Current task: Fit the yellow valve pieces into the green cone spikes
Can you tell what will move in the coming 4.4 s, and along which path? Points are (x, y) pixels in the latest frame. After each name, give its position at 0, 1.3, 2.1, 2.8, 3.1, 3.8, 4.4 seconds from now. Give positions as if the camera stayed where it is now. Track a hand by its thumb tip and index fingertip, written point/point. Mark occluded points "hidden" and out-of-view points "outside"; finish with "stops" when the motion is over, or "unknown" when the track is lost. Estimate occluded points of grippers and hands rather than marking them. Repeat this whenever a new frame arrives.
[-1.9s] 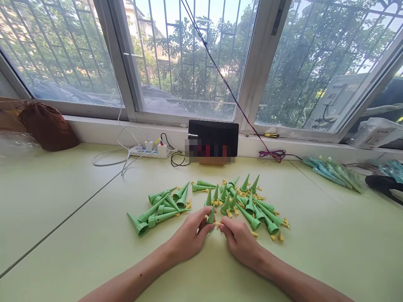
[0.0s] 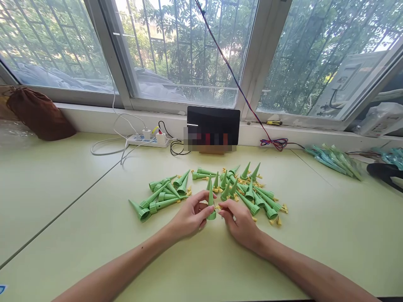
right hand: (222, 210)/(218, 212) (221, 212)/(214, 206) (220, 212)/(221, 222) (220, 208)/(217, 213) (220, 208)/(221, 218) (219, 208)/(219, 212) (221, 211)/(224, 222)

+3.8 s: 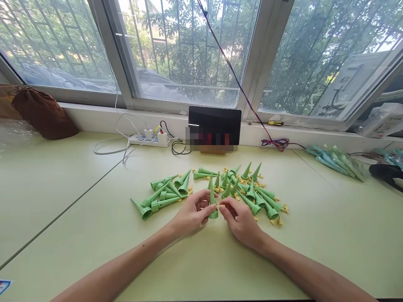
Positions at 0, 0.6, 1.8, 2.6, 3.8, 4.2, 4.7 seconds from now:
green cone spike: (213, 206) (215, 208) (214, 207) (213, 206) (215, 209) (216, 209) (199, 187)
yellow valve body: (219, 206) (220, 211) (220, 211) (219, 209) (220, 211) (221, 210) (205, 187)
left hand: (220, 205)/(219, 200) (220, 208)/(220, 206) (220, 209)/(218, 207) (219, 205)/(218, 202) (221, 210)/(219, 210) (219, 213)/(217, 214) (204, 190)/(203, 183)
right hand: (220, 207)/(220, 211) (222, 210)/(225, 221) (223, 211)/(225, 220) (222, 210)/(225, 219) (222, 211)/(229, 224) (222, 207)/(227, 222) (213, 217)/(203, 214)

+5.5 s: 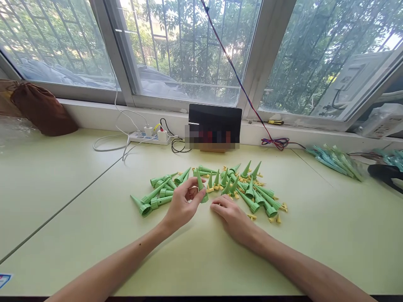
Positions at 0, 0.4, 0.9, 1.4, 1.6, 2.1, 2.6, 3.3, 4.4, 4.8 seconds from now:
green cone spike: (201, 188) (202, 188) (204, 204) (202, 205) (203, 213) stops
yellow valve body: (209, 190) (209, 190) (210, 204) (208, 208) stops
left hand: (207, 190)/(205, 184) (208, 187)/(206, 184) (209, 195)/(206, 183) (206, 197)/(205, 181) (206, 195)/(207, 189) (216, 205)/(218, 202) (215, 206)/(217, 211) (214, 205)/(216, 211) (215, 207)/(214, 211) (210, 196)/(206, 205)
right hand: (222, 211)/(210, 215) (221, 207)/(213, 209) (225, 203)/(218, 204) (224, 205)/(217, 205) (224, 204)/(217, 204) (226, 202)/(222, 202) (224, 205)/(220, 207) stops

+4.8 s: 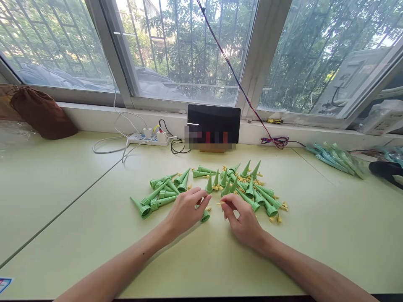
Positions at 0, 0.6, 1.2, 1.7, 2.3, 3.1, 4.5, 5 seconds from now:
green cone spike: (204, 215) (205, 214) (207, 202) (206, 203) (208, 203) (207, 202) (208, 204) (209, 206)
left hand: (209, 197)/(206, 206) (209, 200)/(203, 210) (215, 205)/(211, 197) (213, 204)/(216, 199) (216, 205)/(217, 201) (215, 204)/(218, 201) (217, 206)/(219, 203) (218, 212)/(221, 202)

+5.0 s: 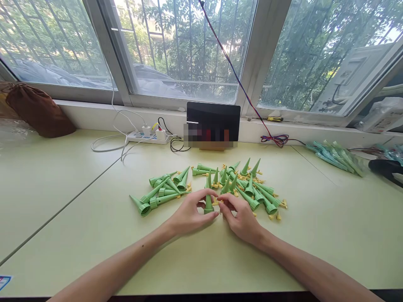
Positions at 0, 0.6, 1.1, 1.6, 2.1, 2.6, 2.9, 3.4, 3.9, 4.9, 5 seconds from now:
right hand: (221, 204)/(216, 203) (220, 204)/(216, 202) (221, 203)/(216, 203) (220, 203)/(216, 205) (220, 203)/(218, 208) (219, 205)/(217, 206) (219, 205)/(216, 206) (219, 204)/(217, 208) (218, 204)/(217, 210) stops

